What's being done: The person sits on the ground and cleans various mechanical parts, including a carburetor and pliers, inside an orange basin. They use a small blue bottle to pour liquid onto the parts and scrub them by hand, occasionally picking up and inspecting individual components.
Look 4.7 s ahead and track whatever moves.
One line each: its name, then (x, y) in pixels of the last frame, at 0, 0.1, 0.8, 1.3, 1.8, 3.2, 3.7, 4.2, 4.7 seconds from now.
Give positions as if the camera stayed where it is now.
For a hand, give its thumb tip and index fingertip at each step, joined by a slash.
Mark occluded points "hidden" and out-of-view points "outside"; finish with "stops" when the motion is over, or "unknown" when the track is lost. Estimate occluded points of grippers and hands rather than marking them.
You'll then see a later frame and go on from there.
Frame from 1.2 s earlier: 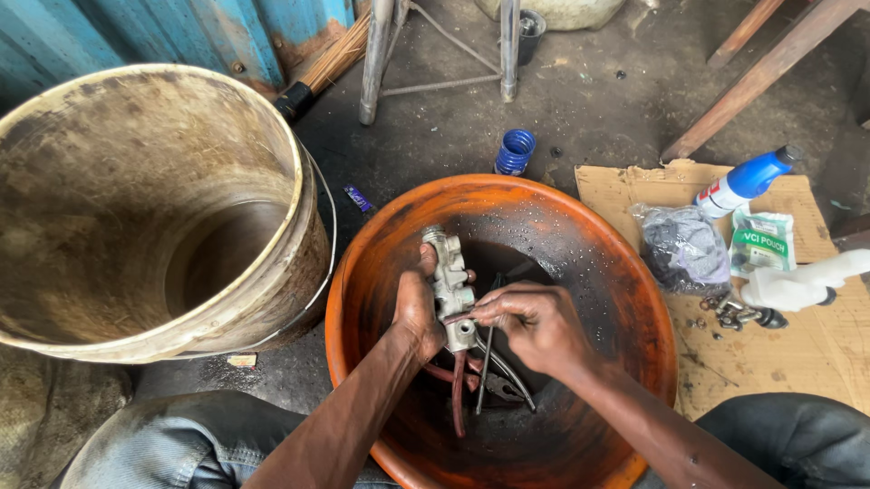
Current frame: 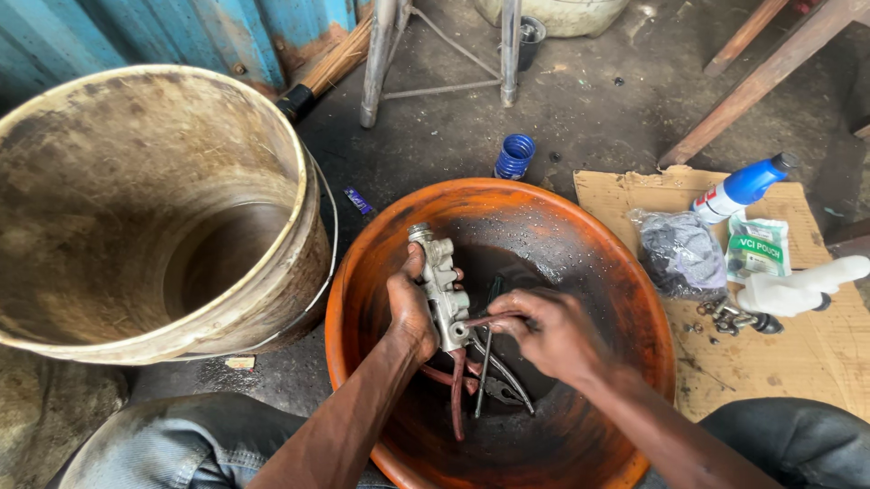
silver metal brake cylinder body: (442, 288) (442, 289) (452, 298) (458, 320) (453, 346) (459, 345) (458, 351) (469, 336) (466, 341)
small reddish-brown sandpaper piece: (481, 321) (475, 315) (504, 319) (520, 321) (480, 328) hidden hidden (497, 298) (490, 296)
left hand: (409, 246)/(447, 257) (412, 246)/(451, 258) (424, 247)/(465, 264) (463, 275)/(478, 305) (475, 303)/(493, 319) (477, 302)/(488, 328) (476, 304)/(486, 328) (484, 302)/(488, 324) (484, 299)/(488, 327)
right hand: (504, 322)/(492, 309) (497, 314)/(488, 307) (530, 322)/(513, 319) (540, 341)/(515, 311) (505, 321)/(475, 327) (504, 316)/(483, 314) (502, 305)/(490, 306) (519, 307)/(499, 300) (501, 294)/(496, 298)

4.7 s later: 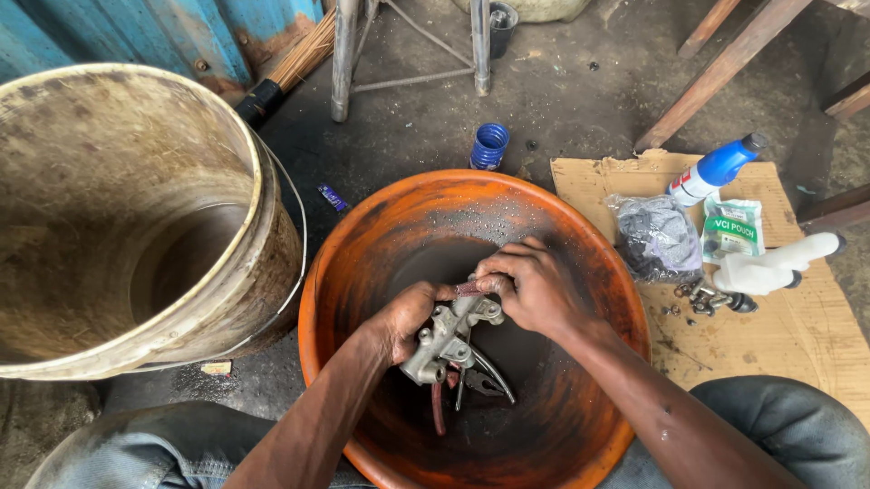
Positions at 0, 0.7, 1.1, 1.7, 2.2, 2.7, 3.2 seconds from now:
silver metal brake cylinder body: (447, 334) (436, 317) (444, 306) (451, 315) (455, 317) (446, 329) (446, 327)
small reddish-brown sandpaper piece: (470, 288) (512, 288) (475, 282) (469, 319) hidden hidden hidden
left hand: (464, 291)/(470, 319) (440, 276)/(456, 304) (441, 256)/(467, 282) (454, 251)/(457, 260) (452, 254)/(473, 282) (439, 248)/(469, 280) (441, 250)/(468, 285)
right hand: (482, 285)/(477, 289) (532, 306)/(524, 281) (479, 286)/(481, 278) (474, 296)/(474, 283) (475, 290)/(474, 279) (466, 297)/(467, 294) (466, 292)/(465, 291)

